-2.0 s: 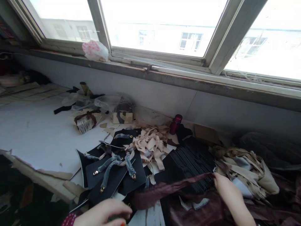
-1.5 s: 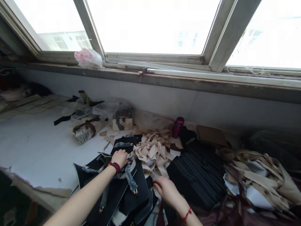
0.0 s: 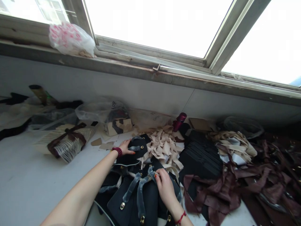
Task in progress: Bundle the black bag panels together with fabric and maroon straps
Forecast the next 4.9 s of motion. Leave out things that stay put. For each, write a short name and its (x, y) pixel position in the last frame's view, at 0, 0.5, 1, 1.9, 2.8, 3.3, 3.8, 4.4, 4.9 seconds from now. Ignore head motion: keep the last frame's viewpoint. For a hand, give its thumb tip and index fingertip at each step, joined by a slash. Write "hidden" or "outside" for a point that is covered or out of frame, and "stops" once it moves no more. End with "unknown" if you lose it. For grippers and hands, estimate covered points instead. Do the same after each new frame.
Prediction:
bunch of black bag panels: (136, 198) (131, 200) (130, 203) (141, 210) (129, 200) (120, 222) outside (124, 214) (122, 215)
black bag panel with handle: (133, 151) (109, 139) (84, 176) (104, 174) stops
black bag panel with handle: hidden hidden hidden (175, 206) (175, 206) (195, 187) (204, 208) (203, 203) (195, 173)
beige fabric strap: (150, 176) (149, 177) (151, 180) (141, 182) (147, 214) (159, 201) (175, 200) (136, 180) (108, 179)
left hand: (133, 152)/(132, 139) (106, 137)/(102, 132) (99, 157)/(95, 147) (128, 182)/(134, 169) unknown
right hand: (157, 174)/(156, 176) (157, 172)/(155, 175) (159, 180)/(158, 185) (144, 190)/(143, 193) (186, 176)/(186, 178) (216, 146)/(213, 148) (209, 146)/(207, 150) (206, 216)/(195, 188) (199, 170)/(193, 163)

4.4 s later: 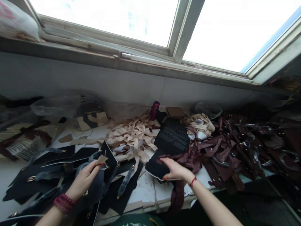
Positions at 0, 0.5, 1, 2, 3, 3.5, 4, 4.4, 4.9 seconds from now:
maroon fabric strap: (188, 161) (188, 161) (188, 161) (186, 164) (159, 163) (157, 162) (174, 155) (177, 151) (168, 159)
bunch of black bag panels: (82, 185) (79, 186) (69, 191) (98, 182) stops
black bag panel with handle: (160, 166) (149, 142) (43, 154) hidden hidden hidden hidden hidden hidden
beige fabric strap: (102, 161) (68, 162) (89, 181) (124, 167) (121, 161) (98, 155) (135, 168) (130, 164) (127, 171)
left hand: (101, 165)/(104, 162) (71, 165)/(75, 164) (90, 194)/(96, 189) (123, 172)/(127, 172) (121, 166)/(123, 161) (100, 158)/(100, 152) (134, 170)/(135, 167) (129, 168)/(132, 167) (130, 171)/(134, 174)
right hand: (164, 177)/(160, 159) (156, 142)/(154, 138) (56, 144)/(62, 141) (166, 154)/(165, 152) (128, 196)/(127, 192) (218, 163)/(211, 157) (262, 132)/(263, 124) (151, 156)/(149, 160) (129, 165)/(123, 159)

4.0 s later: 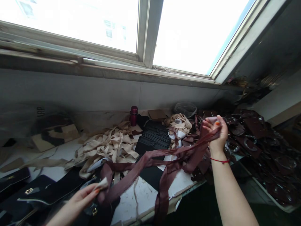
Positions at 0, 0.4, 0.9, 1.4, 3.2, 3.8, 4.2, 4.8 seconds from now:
maroon fabric strap: (150, 159) (146, 155) (140, 165) (136, 169) hidden (132, 166) (141, 163) (140, 165)
beige fabric strap: (103, 184) (98, 181) (90, 190) (89, 187) (83, 187) (94, 188) stops
left hand: (99, 187)/(104, 183) (95, 186)/(102, 183) (93, 191)/(100, 192) (93, 190)/(98, 188) (95, 184)/(93, 185) (93, 183)/(92, 187) (93, 184)/(88, 189) (92, 189)/(92, 192)
right hand: (216, 124)/(217, 117) (120, 166)/(119, 171) (95, 182)/(88, 177) (102, 176)/(103, 180) (91, 187)/(86, 194) (100, 180)/(99, 186) (98, 189)/(96, 189) (97, 189)/(95, 190)

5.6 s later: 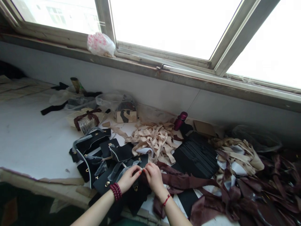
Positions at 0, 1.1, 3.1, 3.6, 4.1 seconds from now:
maroon fabric strap: (183, 181) (167, 175) (94, 143) (106, 149) hidden
bunch of black bag panels: (113, 175) (121, 184) (90, 158) (116, 164) hidden
beige fabric strap: (142, 169) (144, 166) (55, 139) (151, 150) hidden
left hand: (141, 171)/(141, 172) (68, 171)/(67, 168) unknown
right hand: (146, 169)/(145, 173) (168, 163)/(165, 158) (168, 147)/(167, 151) (174, 142)/(172, 143) unknown

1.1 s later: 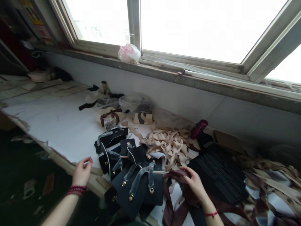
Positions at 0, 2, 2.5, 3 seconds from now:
maroon fabric strap: (181, 188) (117, 141) (128, 149) hidden
bunch of black bag panels: (134, 185) (114, 155) (132, 165) hidden
beige fabric strap: (158, 172) (89, 133) (170, 159) hidden
right hand: (183, 175)/(180, 169) (188, 159)/(185, 163) (197, 155)/(193, 156) unknown

